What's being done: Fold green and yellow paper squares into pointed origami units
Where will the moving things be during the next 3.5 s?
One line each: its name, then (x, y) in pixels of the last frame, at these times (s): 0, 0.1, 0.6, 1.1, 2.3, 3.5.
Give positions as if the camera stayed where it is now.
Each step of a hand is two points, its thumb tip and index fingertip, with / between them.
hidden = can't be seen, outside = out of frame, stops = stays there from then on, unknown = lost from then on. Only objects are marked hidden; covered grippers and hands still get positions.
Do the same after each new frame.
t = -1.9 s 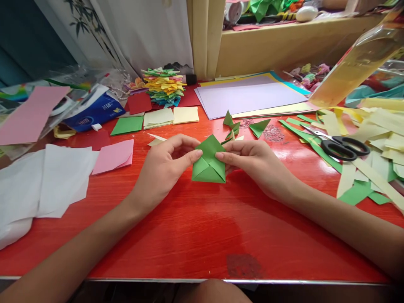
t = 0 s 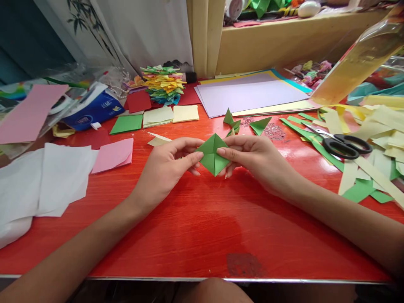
green folded origami paper: (214, 155) (214, 156) (213, 152) (203, 154) (211, 156) (213, 153)
left hand: (204, 153)/(208, 146) (206, 155)/(209, 149) (198, 149)/(207, 152) (197, 149)/(196, 131) (204, 156)/(208, 147) (206, 155)/(210, 148)
right hand: (219, 152)/(210, 154) (219, 152)/(211, 154) (226, 145)/(221, 148) (219, 151)/(213, 154) (219, 149)/(218, 152) (221, 148)/(214, 149)

